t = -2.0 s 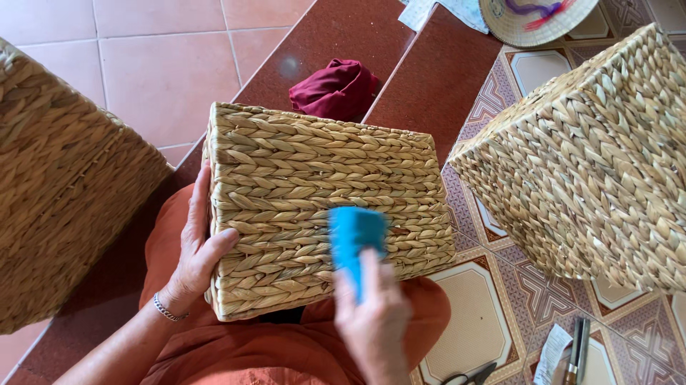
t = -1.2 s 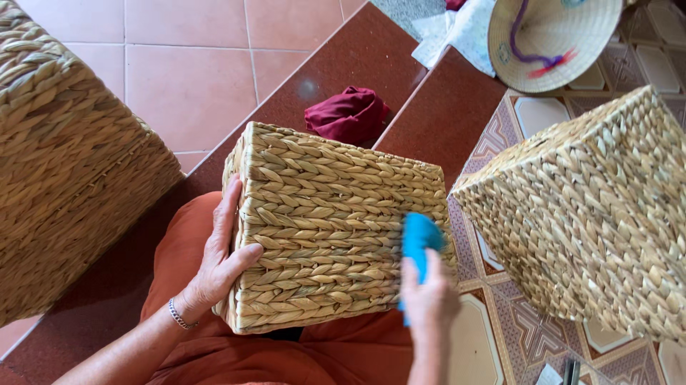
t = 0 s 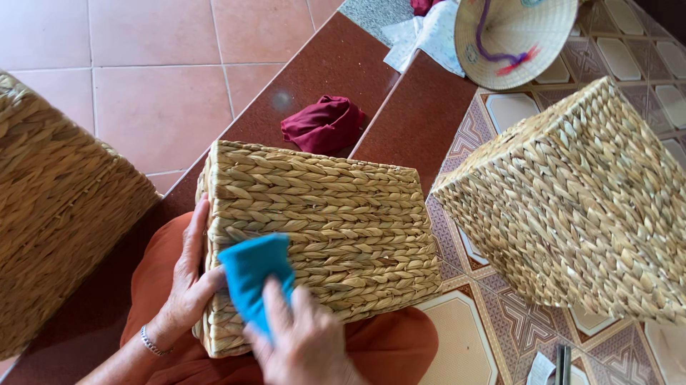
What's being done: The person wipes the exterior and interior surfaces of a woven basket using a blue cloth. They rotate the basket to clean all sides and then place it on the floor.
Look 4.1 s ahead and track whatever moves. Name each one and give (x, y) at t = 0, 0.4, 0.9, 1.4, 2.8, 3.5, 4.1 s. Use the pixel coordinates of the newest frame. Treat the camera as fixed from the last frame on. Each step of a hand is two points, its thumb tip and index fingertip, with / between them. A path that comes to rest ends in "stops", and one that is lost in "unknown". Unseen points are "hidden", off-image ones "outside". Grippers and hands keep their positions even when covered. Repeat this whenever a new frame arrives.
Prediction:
small rectangular woven basket: (319, 244) (314, 247) (318, 232) (328, 210) (335, 212) stops
blue cloth: (258, 276) (416, 273) (443, 278) (434, 284) (442, 193) (441, 283) (448, 210)
left hand: (228, 268)/(202, 203) (228, 269)/(202, 204) (233, 251)/(213, 196) (251, 191)/(249, 167) (263, 200)/(243, 164) (250, 177)/(252, 165) (249, 172)/(256, 165)
right hand: (268, 316)/(289, 274) (413, 287)/(428, 274) (453, 280)/(444, 271) (436, 285)/(441, 277) (435, 199)/(460, 179) (431, 299)/(449, 268) (436, 226)/(453, 203)

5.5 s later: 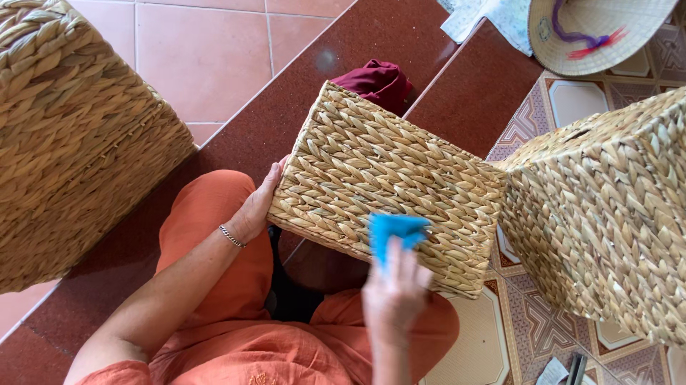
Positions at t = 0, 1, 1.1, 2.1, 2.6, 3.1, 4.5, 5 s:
small rectangular woven basket: (388, 190) (391, 189) (391, 189) (381, 150) (346, 134) (397, 166) (393, 193) (394, 194)
blue cloth: (394, 235) (346, 215) (306, 206) (311, 188) (311, 175) (311, 160) (407, 156) (433, 206)
left hand: (275, 165)/(296, 157) (282, 169)/(300, 161) (287, 172)/(304, 162) (299, 146)/(313, 136) (308, 148)/(312, 138) (305, 153)/(315, 140) (297, 178)/(306, 160) (299, 173)/(305, 158)
right hand: (380, 259)/(396, 240) (338, 240)/(347, 221) (313, 234)/(318, 210) (315, 214)/(320, 193) (313, 176)/(313, 150) (316, 189)/(314, 157) (404, 178)/(414, 154) (414, 226)/(435, 206)

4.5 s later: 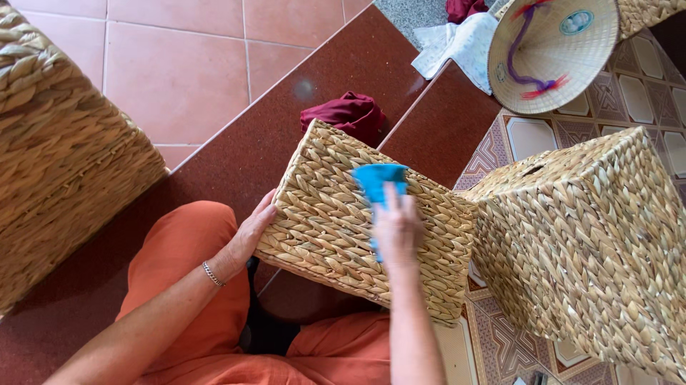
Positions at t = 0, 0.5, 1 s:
blue cloth: (379, 187) (403, 235) (378, 269)
right hand: (376, 208)/(386, 186) (385, 254)/(405, 235) (371, 301)/(387, 275)

